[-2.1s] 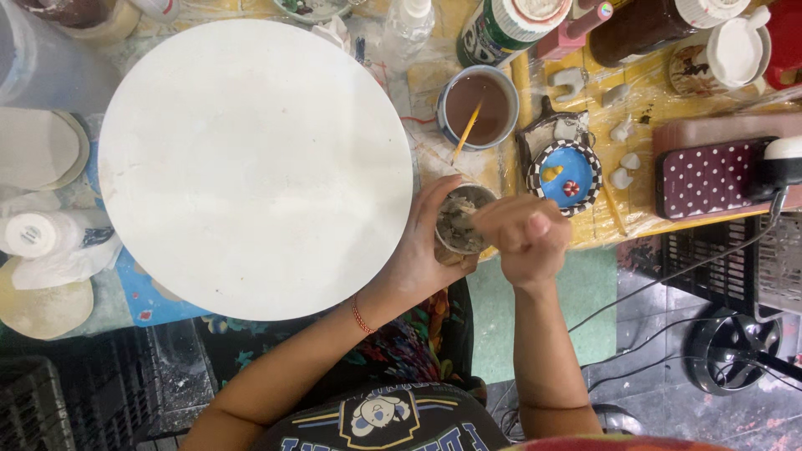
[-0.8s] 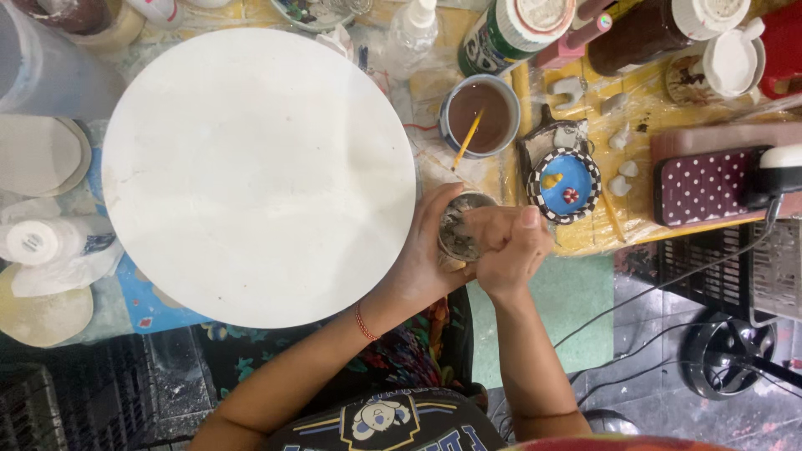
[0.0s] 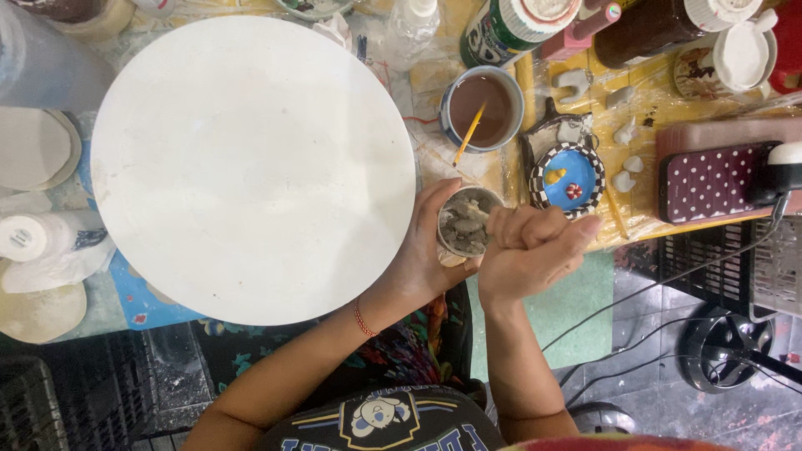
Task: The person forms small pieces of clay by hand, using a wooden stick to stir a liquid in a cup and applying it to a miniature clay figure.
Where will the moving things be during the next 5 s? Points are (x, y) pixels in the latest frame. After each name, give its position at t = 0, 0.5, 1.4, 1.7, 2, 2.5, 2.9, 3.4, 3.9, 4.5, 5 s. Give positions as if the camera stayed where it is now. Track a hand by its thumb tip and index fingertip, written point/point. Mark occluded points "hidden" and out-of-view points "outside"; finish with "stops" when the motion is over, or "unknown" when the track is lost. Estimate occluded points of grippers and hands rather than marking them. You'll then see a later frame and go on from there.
wooden stirring stick: (481, 215) (469, 215) (473, 218) (464, 212) (480, 210) (487, 231) (474, 232) (498, 239) (472, 235) (491, 234) (507, 233)
right hand: (601, 228)/(542, 255) (568, 210)/(523, 245) (587, 231)/(533, 259) (563, 221)/(514, 251) (580, 221)/(529, 255) (597, 226)/(549, 258) (566, 249)/(519, 269) (648, 268)/(579, 288) (581, 266)/(527, 286) (511, 247)/(487, 277) (661, 239)/(592, 274)

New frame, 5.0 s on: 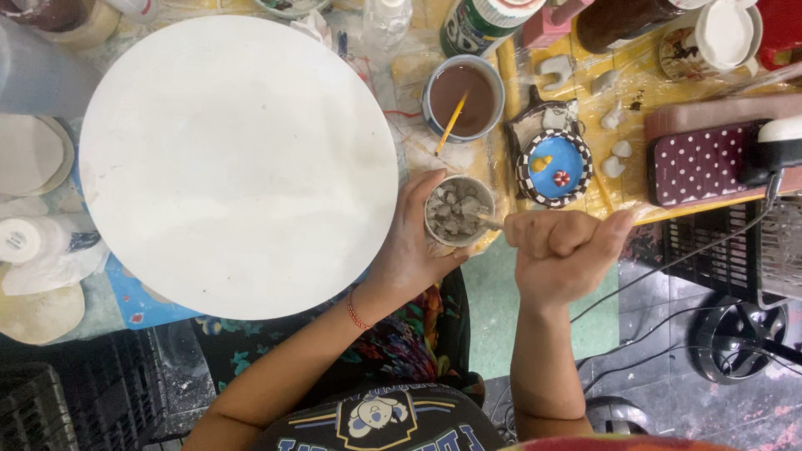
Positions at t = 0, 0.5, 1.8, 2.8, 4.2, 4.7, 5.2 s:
wooden stirring stick: (490, 222) (463, 217) (478, 206) (441, 207) (475, 202) (450, 202) (455, 201)
right hand: (640, 221)/(575, 260) (571, 230)/(524, 257) (603, 202)/(556, 248) (497, 207)/(491, 240) (612, 212)/(552, 237) (541, 246)/(497, 260) (557, 211)/(510, 244)

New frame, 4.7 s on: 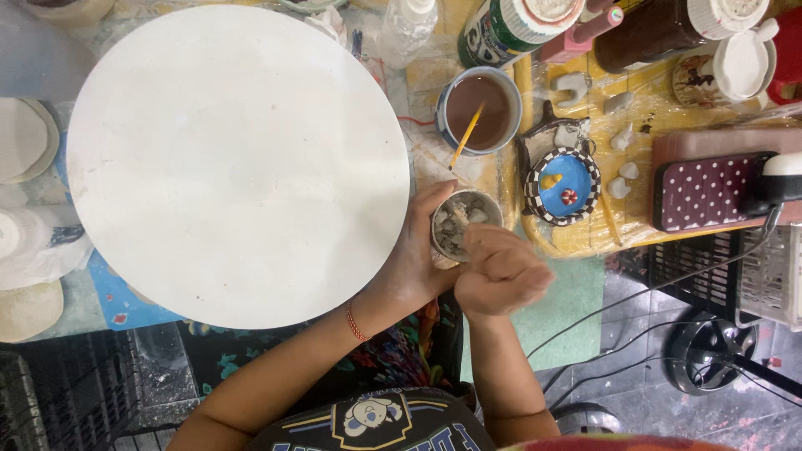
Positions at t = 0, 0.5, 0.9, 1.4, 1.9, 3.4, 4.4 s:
right hand: (556, 273)/(505, 281) (570, 236)/(517, 264) (591, 271)/(537, 283) (556, 238)/(514, 263) (526, 238)/(509, 269) (513, 256)/(513, 274) (504, 297)/(496, 299)

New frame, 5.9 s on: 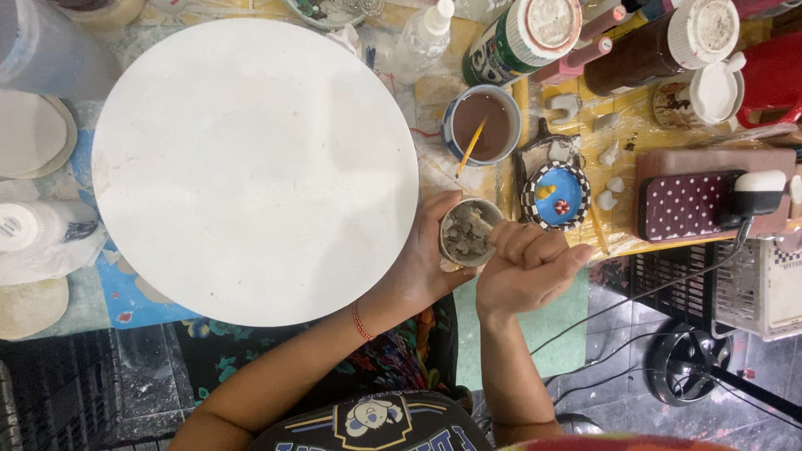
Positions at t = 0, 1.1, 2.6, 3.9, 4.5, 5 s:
right hand: (592, 256)/(537, 271) (589, 284)/(533, 284) (583, 273)/(529, 278) (570, 286)/(521, 287) (560, 270)/(514, 281) (569, 289)/(522, 287)

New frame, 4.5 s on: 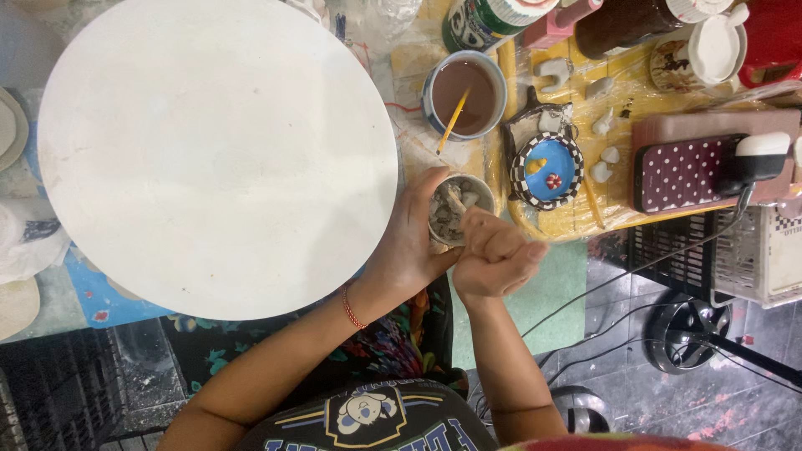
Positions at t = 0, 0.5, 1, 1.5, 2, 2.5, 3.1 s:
wooden stirring stick: (457, 207) (458, 211) (454, 208) (477, 219) (464, 207) (465, 199) (462, 200)
right hand: (550, 253)/(503, 265) (560, 271)/(512, 271) (545, 252)/(498, 266) (594, 279)/(535, 282) (551, 259)/(504, 267) (558, 216)/(509, 242) (540, 239)/(521, 256)

